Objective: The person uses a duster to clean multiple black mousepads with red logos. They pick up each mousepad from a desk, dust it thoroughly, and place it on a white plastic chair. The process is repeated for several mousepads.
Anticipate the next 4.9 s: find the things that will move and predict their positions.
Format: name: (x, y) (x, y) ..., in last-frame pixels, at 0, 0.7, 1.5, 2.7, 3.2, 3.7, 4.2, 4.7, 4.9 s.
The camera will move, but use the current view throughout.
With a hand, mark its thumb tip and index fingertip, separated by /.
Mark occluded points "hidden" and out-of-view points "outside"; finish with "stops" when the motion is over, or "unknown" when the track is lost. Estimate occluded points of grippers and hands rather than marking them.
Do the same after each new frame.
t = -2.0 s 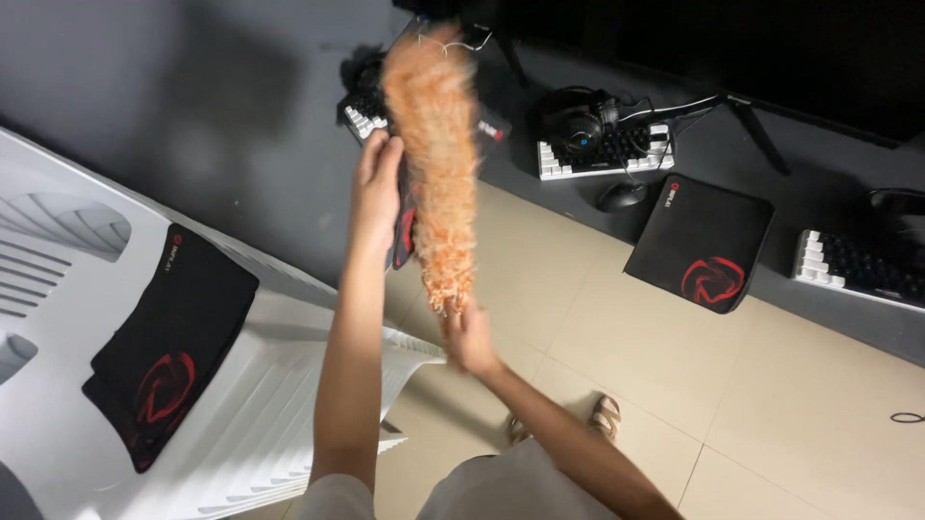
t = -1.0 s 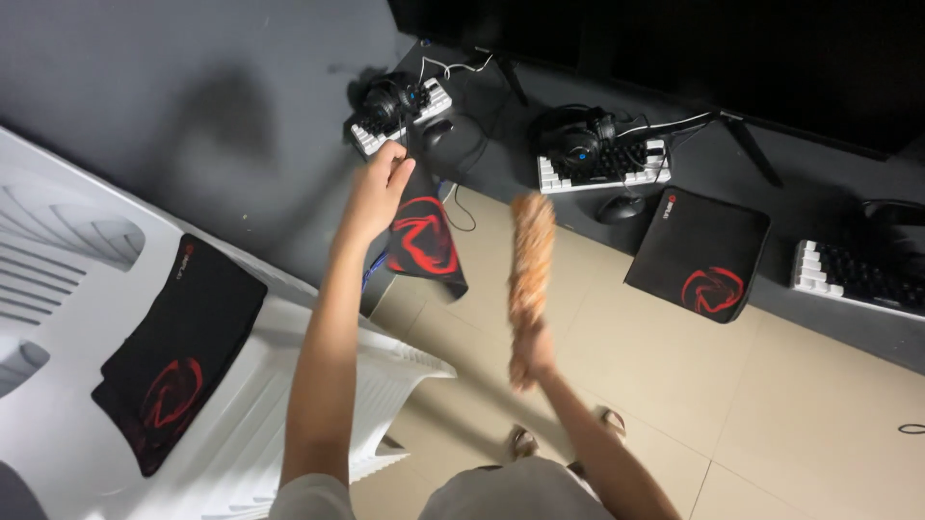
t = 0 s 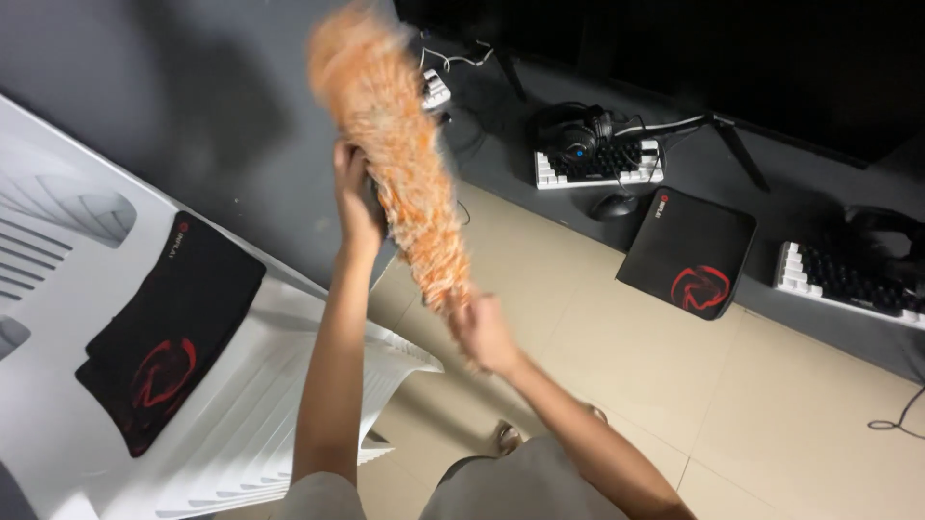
orange fluffy duster: (406, 181) (472, 294) (504, 287) (662, 323) (659, 328) (680, 332) (598, 280) (518, 237) (467, 253)
black mousepad with red logo: (322, 208) (195, 244) (210, 316) stops
black mousepad with red logo: (688, 253) (688, 253) (688, 253) (688, 253) (688, 253) (709, 214) (670, 183) (497, 238) (470, 235)
left hand: (368, 154)/(366, 132) (52, 242)/(42, 235) (417, 273)/(420, 267) (596, 270)/(574, 263) (575, 271)/(575, 283) (617, 270)/(617, 280) (552, 238)/(554, 229) (452, 244)/(482, 235) (442, 237)/(466, 224)
right hand: (456, 289)/(450, 303) (488, 324)/(487, 335) (521, 320)/(516, 331) (663, 368)/(672, 371) (666, 375)/(669, 380) (682, 378)/(687, 383) (632, 372)/(633, 350) (551, 310)/(555, 295) (530, 341)/(530, 313)

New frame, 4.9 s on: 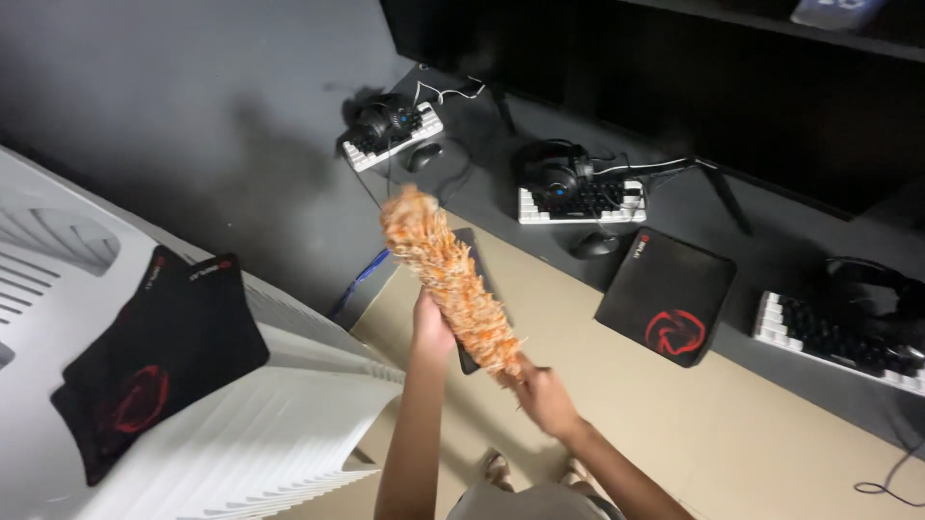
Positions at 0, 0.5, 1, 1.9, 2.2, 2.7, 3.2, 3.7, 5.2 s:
orange fluffy duster: (455, 289) (448, 281) (502, 277) (489, 285) (545, 270) (604, 232) (508, 283) (489, 354) (414, 331)
black mousepad with red logo: (464, 296) (490, 274) (487, 270) (449, 241) (466, 229) (456, 233) (442, 225) (453, 236) (282, 320)
left hand: (432, 273)/(456, 260) (416, 265)/(451, 250) (419, 252)/(444, 235) (390, 221)/(431, 220) (374, 210)/(409, 209) (432, 195)/(425, 186) (416, 185)/(427, 180) (431, 194)/(438, 191) (226, 259)/(219, 251)
right hand: (515, 379)/(515, 351) (487, 382)/(485, 372) (503, 370)/(494, 384) (490, 354)/(488, 359) (519, 347)/(512, 341) (553, 341)/(552, 324) (494, 335)/(484, 348) (495, 378)/(488, 387) (446, 378)/(443, 377)

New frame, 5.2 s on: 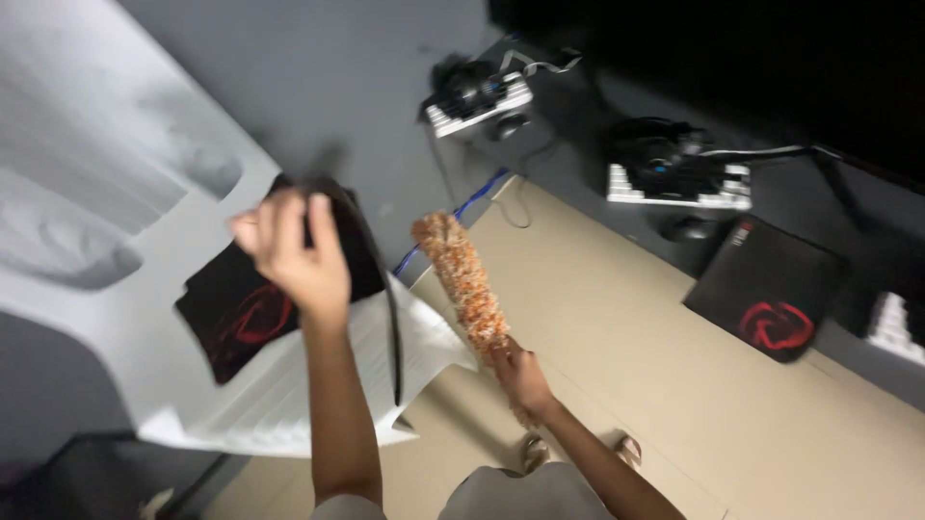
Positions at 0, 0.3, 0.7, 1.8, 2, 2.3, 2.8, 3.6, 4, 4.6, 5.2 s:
orange fluffy duster: (471, 299) (464, 305) (480, 320) (718, 352) (717, 346) (718, 350) (716, 351) (711, 349) (698, 344) (684, 330) (695, 338)
black mousepad with red logo: (361, 267) (261, 264) (263, 282) hidden hidden hidden hidden hidden hidden hidden hidden
black mousepad with red logo: (766, 287) (766, 287) (766, 287) (766, 287) (766, 287) (706, 262) (708, 263) (704, 263) (682, 263) (661, 267) (661, 270)
left hand: (321, 203)/(317, 194) (207, 251)/(198, 258) (248, 290)/(220, 284) (638, 308)/(637, 311) (637, 300)/(640, 304) (643, 299)/(646, 305) (651, 290)/(612, 286) (653, 305)/(645, 310) (637, 293)/(629, 299) (607, 301)/(592, 291) (618, 309)/(617, 307)
right hand: (497, 348)/(495, 348) (491, 349)/(491, 350) (509, 361)/(507, 359) (716, 412)/(730, 409) (715, 408)/(727, 405) (713, 411)/(723, 408) (711, 409)/(719, 406) (708, 404)/(713, 405) (696, 417)/(717, 393) (685, 394)/(699, 375) (695, 408)/(712, 389)

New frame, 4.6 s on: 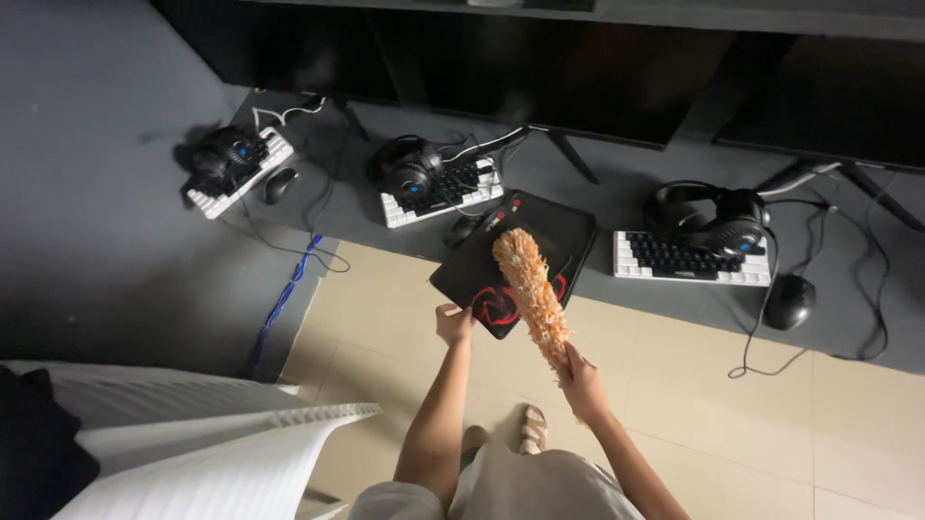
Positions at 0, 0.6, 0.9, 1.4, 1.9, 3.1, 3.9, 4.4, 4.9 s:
orange fluffy duster: (538, 308) (548, 311) (549, 309) (596, 261) (551, 307) (388, 294) (399, 373) (366, 332) (384, 327)
black mousepad with red logo: (494, 269) (504, 263) (501, 252) (530, 166) (537, 256) (313, 357) (282, 282) (299, 288) (295, 279)
left hand: (471, 305)/(454, 302) (483, 307)/(482, 306) (473, 290)/(464, 296) (505, 201)/(495, 209) (496, 282)/(488, 297) (314, 310)/(305, 318) (240, 252)/(254, 248) (252, 246)/(263, 252) (237, 241)/(279, 243)
right hand: (560, 363)/(564, 341) (571, 371)/(577, 348) (573, 371)/(578, 346) (603, 336)/(611, 312) (579, 370)/(583, 344) (434, 366)/(430, 340) (408, 409)/(407, 383) (378, 418)/(383, 374) (395, 410)/(398, 370)

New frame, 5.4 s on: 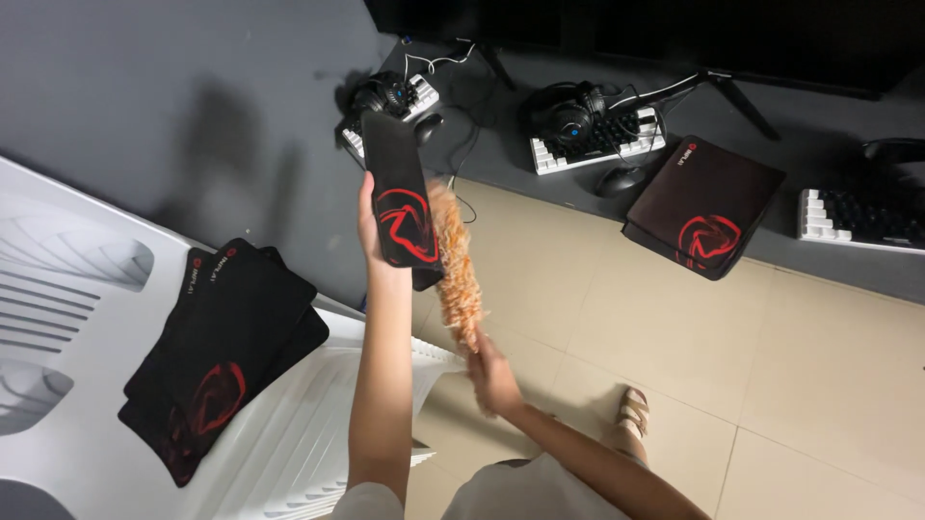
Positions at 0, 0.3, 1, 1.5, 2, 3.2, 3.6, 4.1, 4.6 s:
orange fluffy duster: (458, 286) (467, 199) (503, 221) (463, 225) (424, 241) (583, 148) (478, 275) (421, 327) (421, 302)
black mousepad with red logo: (400, 196) (394, 191) (427, 240) (415, 217) (470, 168) (456, 224) (393, 193) (310, 207) (218, 292)
left hand: (363, 174)/(391, 166) (355, 170)/(386, 167) (402, 205)/(393, 203) (390, 177)/(392, 172) (411, 192)/(396, 160) (432, 185)/(431, 179) (370, 176)/(375, 169) (310, 174)/(286, 172) (87, 283)/(94, 248)
right hand: (475, 354)/(476, 320) (475, 317)/(484, 277) (512, 303)/(517, 270) (512, 340)/(508, 306) (518, 308)/(506, 285) (567, 246)/(572, 225) (490, 325)/(482, 314) (449, 371)/(437, 349) (465, 340)/(461, 333)

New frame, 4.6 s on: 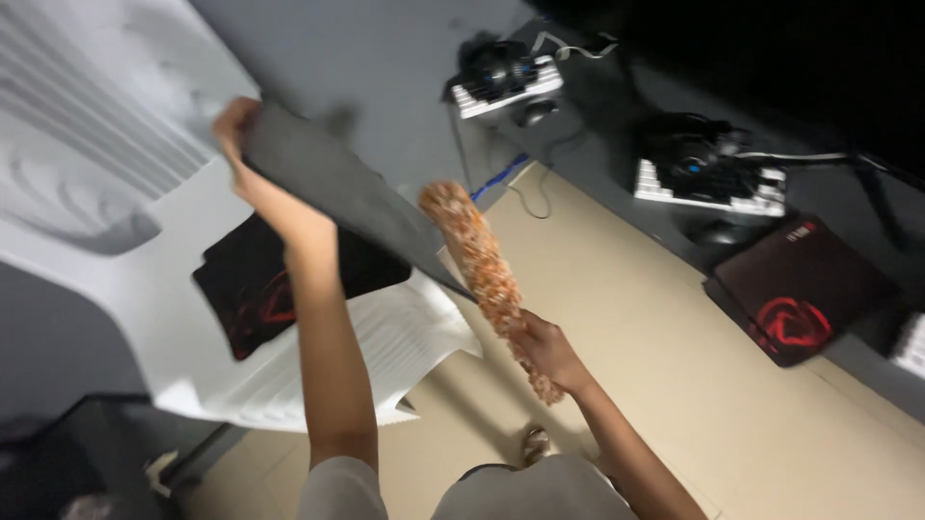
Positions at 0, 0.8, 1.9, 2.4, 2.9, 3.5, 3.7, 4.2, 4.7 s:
orange fluffy duster: (486, 277) (503, 300) (743, 374) (723, 343) (592, 227) (539, 218) (551, 203) (538, 208) (530, 257)
black mousepad with red logo: (351, 195) (287, 243) stops
reddish-black mousepad with red logo: (802, 289) (802, 289) (727, 286) (690, 253) (572, 182) (514, 215) (498, 197) (495, 226) (525, 150)
left hand: (238, 141)/(255, 112) (366, 215)/(363, 207) (674, 312)/(674, 316) (656, 256)/(672, 257) (554, 171)/(568, 166) (505, 176)/(510, 179) (483, 170)/(494, 171) (494, 177)/(473, 181) (504, 119)/(525, 121)
right hand: (514, 329)/(511, 321) (528, 343)/(523, 339) (729, 453)/(729, 464) (710, 415)/(708, 419) (614, 337)/(614, 332) (564, 328)/(564, 331) (561, 304)/(560, 310) (562, 322)/(562, 321) (513, 325)/(501, 335)

